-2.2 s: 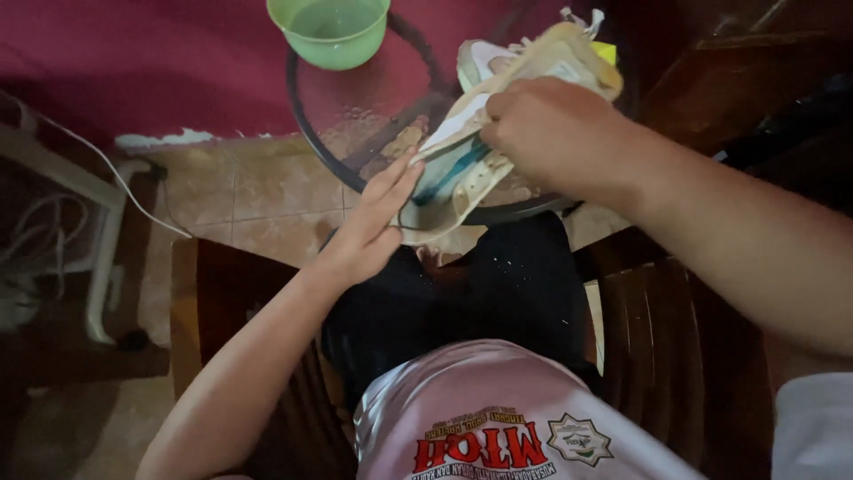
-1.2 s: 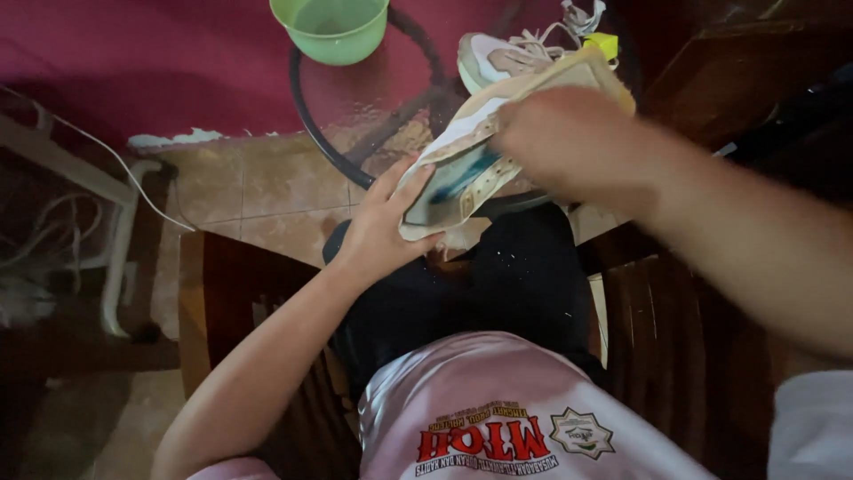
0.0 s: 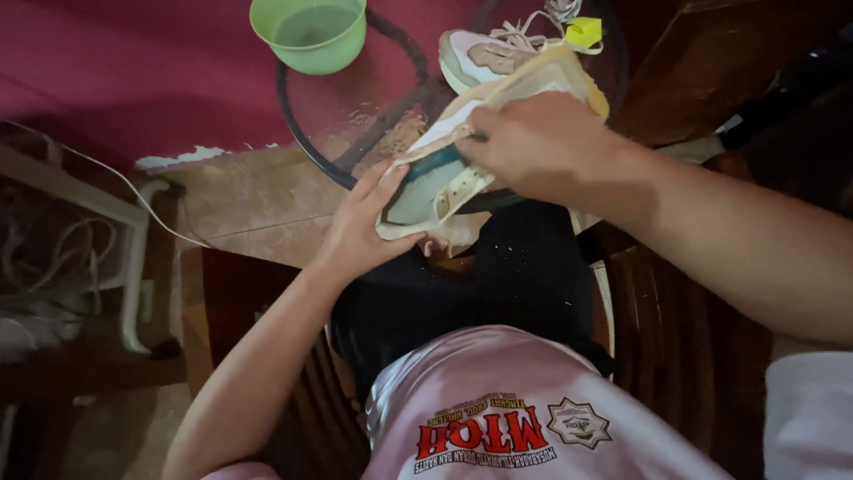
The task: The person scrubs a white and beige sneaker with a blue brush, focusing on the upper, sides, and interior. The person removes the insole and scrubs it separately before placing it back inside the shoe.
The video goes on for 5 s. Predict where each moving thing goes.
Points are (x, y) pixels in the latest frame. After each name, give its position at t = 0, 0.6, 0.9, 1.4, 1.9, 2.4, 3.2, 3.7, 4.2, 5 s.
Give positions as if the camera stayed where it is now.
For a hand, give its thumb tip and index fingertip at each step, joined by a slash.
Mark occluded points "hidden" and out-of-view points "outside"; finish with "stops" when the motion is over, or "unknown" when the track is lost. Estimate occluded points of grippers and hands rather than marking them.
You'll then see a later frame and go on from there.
white and beige unlaced sneaker: (464, 155) (472, 160) (461, 157) (461, 142) (453, 158) (457, 150) (469, 138) (470, 144) (464, 151) (475, 168)
blue toothbrush: (435, 161) (454, 190) (433, 165) (415, 197) (420, 203) (425, 194) (458, 128) (471, 130) (420, 164) (437, 187)
right hand: (487, 192)/(484, 155) (475, 189)/(485, 198) (488, 163)/(487, 163) (454, 177)/(462, 189) (458, 182)/(468, 185) (466, 181)/(481, 172) (540, 127)/(516, 118) (547, 131)/(532, 129) (468, 154)/(468, 157) (469, 187)/(473, 196)

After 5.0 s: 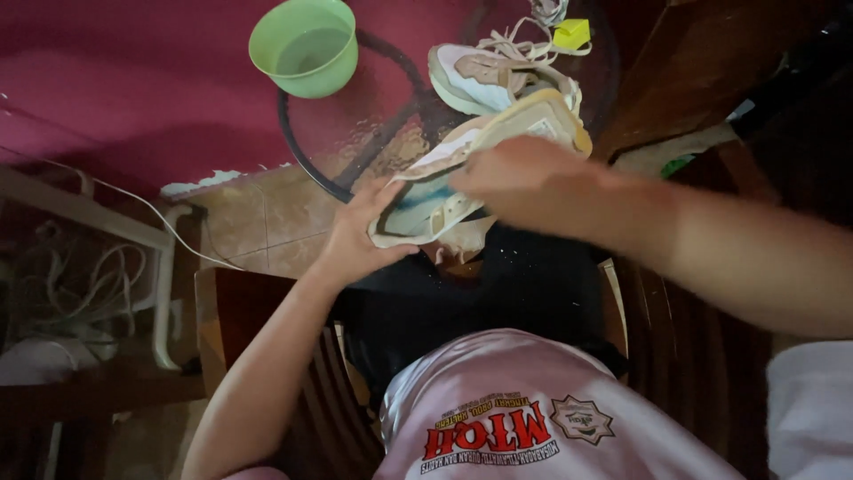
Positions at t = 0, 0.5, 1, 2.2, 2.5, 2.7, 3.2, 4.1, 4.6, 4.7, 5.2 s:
white and beige unlaced sneaker: (464, 173) (460, 167) (447, 158) (440, 169) (442, 166) (429, 165) (410, 153) (424, 158) (429, 156) stops
blue toothbrush: (429, 195) (416, 214) (412, 182) (430, 208) (440, 196) (435, 202) (447, 223) (483, 210) (486, 215) (485, 212) (475, 211)
left hand: (419, 250)/(401, 177) (423, 249)/(405, 179) (419, 241)/(396, 166) (423, 239)/(406, 187) (428, 238)/(410, 188) (417, 238)/(408, 196) (421, 235)/(410, 183) (427, 247)/(429, 199) (428, 250)/(428, 201) (431, 248)/(431, 198) (431, 246)/(431, 192)
right hand: (460, 192)/(465, 200) (458, 195)/(460, 206) (458, 185)/(456, 173) (483, 181)/(471, 193) (503, 179)/(496, 182) (491, 185)/(486, 194) (491, 248)/(488, 240) (518, 234)/(524, 230) (525, 243)/(531, 243) (525, 245)/(529, 238) (509, 213)/(524, 219)

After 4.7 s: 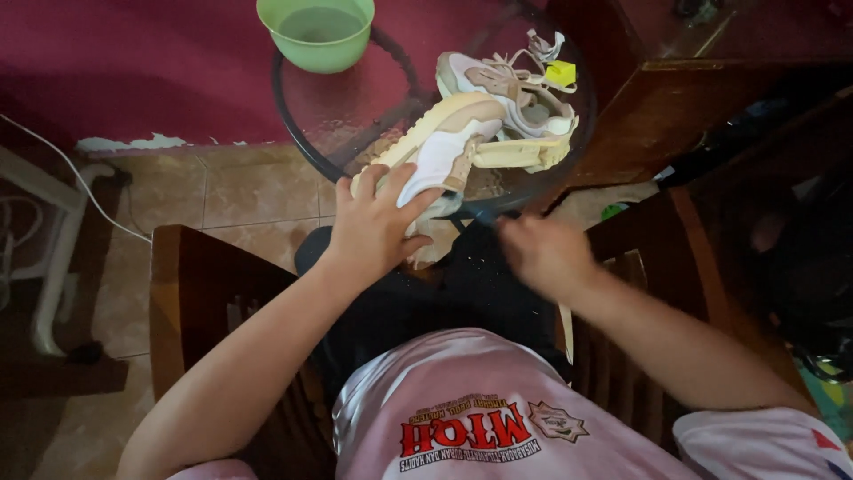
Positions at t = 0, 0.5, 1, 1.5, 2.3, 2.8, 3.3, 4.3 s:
white and beige unlaced sneaker: (437, 152) (441, 148) (438, 147) (439, 147) (438, 152) (418, 159) stops
blue toothbrush: (477, 215) (470, 211) (482, 176) (444, 240) (469, 155) (402, 151) (408, 153) (421, 157)
left hand: (422, 241)/(436, 190) (423, 239)/(436, 185) (423, 238)/(435, 179) (422, 243)/(438, 187) (408, 209)/(396, 146) (406, 203)/(376, 148) (399, 197)/(364, 142) (402, 218)/(357, 141)
right hand: (510, 250)/(515, 245) (502, 217)/(513, 226) (509, 198)/(514, 202) (475, 267)/(470, 259) (508, 164)/(500, 158) (429, 159)/(439, 150) (420, 164)/(425, 167) (445, 170)/(460, 178)

